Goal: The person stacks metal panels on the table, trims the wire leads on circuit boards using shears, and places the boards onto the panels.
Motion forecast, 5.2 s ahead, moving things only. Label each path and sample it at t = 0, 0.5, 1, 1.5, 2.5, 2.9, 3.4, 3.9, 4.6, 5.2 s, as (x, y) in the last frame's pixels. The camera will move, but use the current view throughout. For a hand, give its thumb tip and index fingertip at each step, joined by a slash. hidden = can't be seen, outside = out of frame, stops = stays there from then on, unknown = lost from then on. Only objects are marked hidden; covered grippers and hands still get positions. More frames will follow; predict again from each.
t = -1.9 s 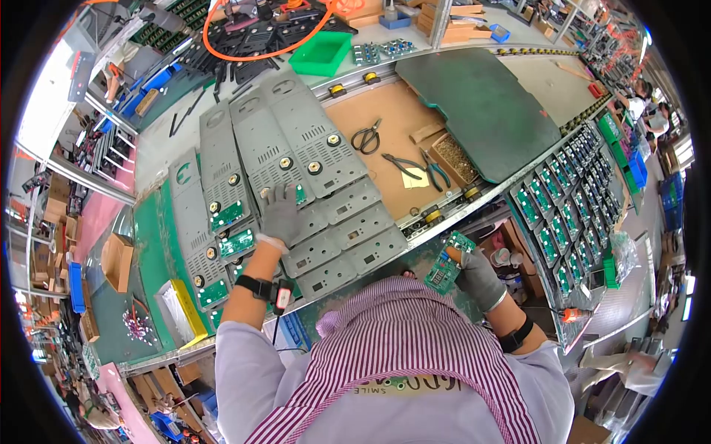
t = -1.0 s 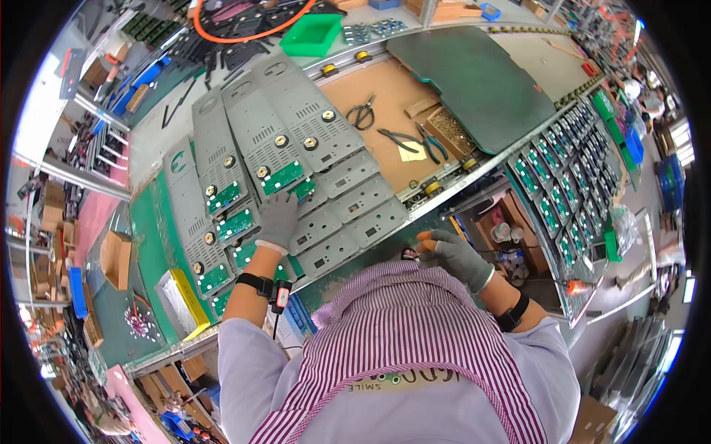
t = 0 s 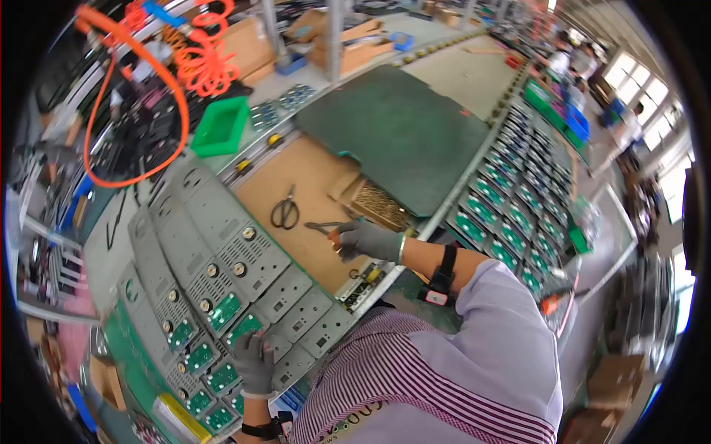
black-handled cutting pliers: (322, 228) (322, 228) (322, 228) (322, 228) (322, 228) (322, 228) (320, 226) (356, 230) (300, 326) (266, 357)
green multi-section circuit board: (263, 115) (263, 115) (264, 115) (269, 119) (323, 388) (307, 368) (303, 363) (254, 340) (240, 396) (234, 388)
left hand: (266, 347)/(261, 334) (309, 316)/(301, 304) (319, 305)/(302, 297) (310, 309)/(302, 303) (318, 400)/(317, 363) (301, 382)/(291, 362) (292, 368)/(291, 353) (259, 349)/(254, 332) (250, 413)/(238, 399) (253, 391)/(252, 386)
right hand: (336, 237)/(331, 239) (288, 131)/(291, 130) (268, 113)/(280, 116) (285, 123)/(285, 123) (334, 256)/(329, 242) (363, 243)/(363, 232) (329, 235)/(315, 220) (362, 221)/(350, 228) (335, 325)/(304, 317) (298, 347)/(268, 348)

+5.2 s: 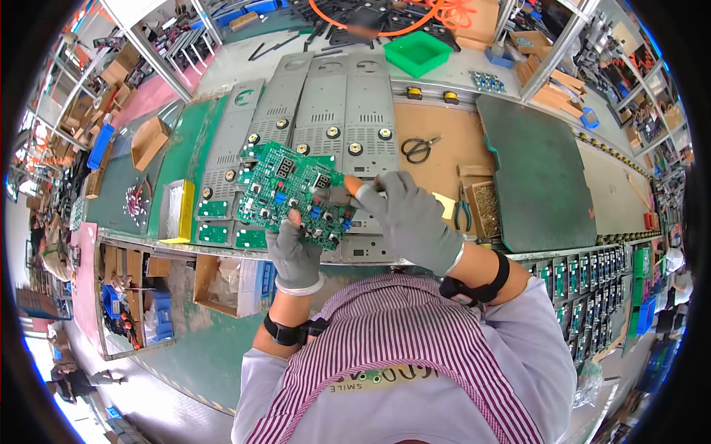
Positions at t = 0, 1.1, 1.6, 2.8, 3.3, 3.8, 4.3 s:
black-handled cutting pliers: (345, 199) (333, 178) (322, 203) (453, 210) (438, 196) stops
green multi-section circuit board: (294, 195) (301, 196) (304, 197) (335, 228) (364, 255) (362, 268) (403, 309)
left hand: (304, 213)/(309, 209) (302, 216)/(299, 195) (304, 213)/(304, 198) (326, 234)/(331, 221) (355, 251)/(366, 230) (345, 255)/(350, 249) (389, 275)/(391, 275)
right hand: (377, 214)/(362, 189) (363, 196)/(348, 170) (359, 232)/(340, 208) (464, 229)/(466, 211) (361, 238)/(357, 208) (378, 260)/(385, 229) (394, 305)/(405, 280)

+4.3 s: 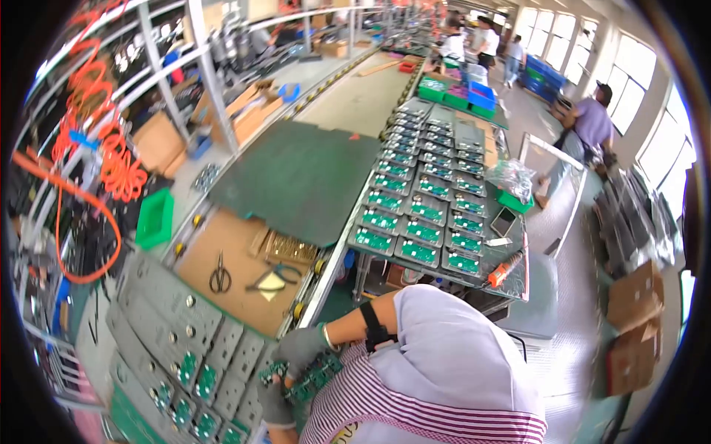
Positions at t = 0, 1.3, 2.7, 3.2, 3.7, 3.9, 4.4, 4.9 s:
green multi-section circuit board: (308, 375) (301, 368) (284, 387) (285, 370) (290, 362) (292, 360) (295, 359) (297, 375)
left hand: (271, 373)/(277, 370) (252, 374)/(269, 368) (264, 386)/(273, 374) (268, 372)/(277, 363) (271, 366)/(281, 358) (270, 358)/(282, 351) (271, 354)/(290, 345) (268, 373)/(291, 360)
right hand: (292, 383)/(285, 362) (292, 364)/(287, 350) (264, 380)/(258, 357) (265, 343)/(263, 330) (282, 359)/(279, 356) (290, 359)/(285, 357) (289, 359)/(293, 341) (286, 373)/(273, 374)

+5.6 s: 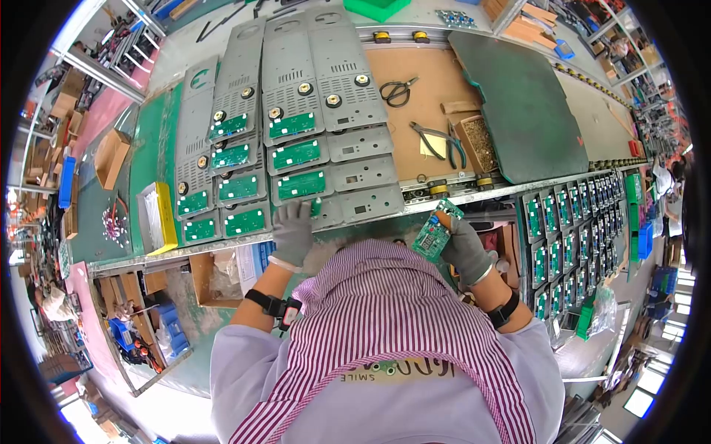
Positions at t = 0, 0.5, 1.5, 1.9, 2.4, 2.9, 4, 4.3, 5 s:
black-handled cutting pliers: (427, 137) (427, 137) (427, 137) (427, 137) (427, 137) (427, 137) (427, 137) (427, 137) (448, 108)
green multi-section circuit board: (437, 231) (431, 229) (361, 109) (357, 107) (356, 105) (349, 117) (364, 107) stops
green multi-section circuit board: (455, 19) (455, 19) (455, 19) (455, 19) (458, 18) (452, 7) (322, 243) (355, 246) (365, 166)
left hand: (306, 221)/(305, 202) (339, 233)/(337, 211) (346, 120)/(347, 113) (349, 125)/(350, 110) (354, 117)/(351, 110) (347, 134)/(342, 120) (278, 248)/(310, 213) (328, 258)/(340, 229) (353, 177)/(350, 162)
right hand: (443, 217)/(434, 213) (436, 218)/(427, 214) (477, 149)/(463, 147) (453, 65)/(449, 66) (450, 24)/(457, 24) (450, 22)/(455, 15) (449, 135)/(439, 107) (456, 154)/(455, 142) (454, 101)/(446, 103)

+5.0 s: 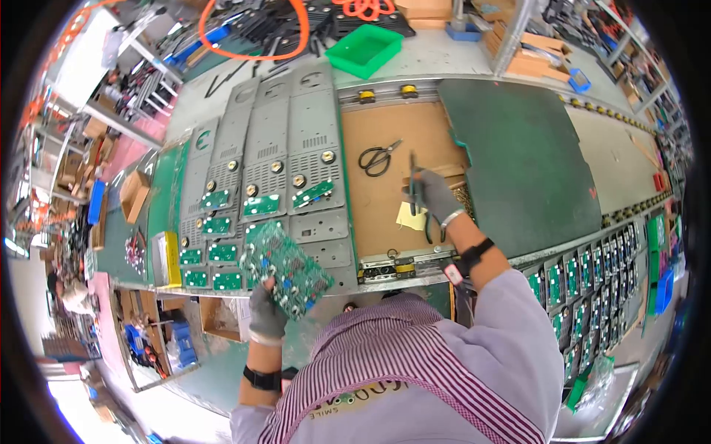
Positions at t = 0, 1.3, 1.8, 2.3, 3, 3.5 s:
black-handled cutting pliers: (414, 184) (298, 262) (295, 254) (291, 245) (431, 296) (436, 257)
green multi-section circuit board: (286, 269) (227, 278) (238, 268) (250, 280) (253, 266) (268, 273)
left hand: (270, 280)/(279, 260) (239, 291)/(240, 274) (247, 282)/(251, 265) (254, 290)/(259, 270) (249, 274)/(253, 263) (271, 284)/(267, 270)
right hand: (416, 178)/(410, 179) (320, 293)/(306, 272) (294, 330)/(278, 313) (315, 281)/(304, 257) (439, 315)/(439, 297) (441, 277)/(444, 256)

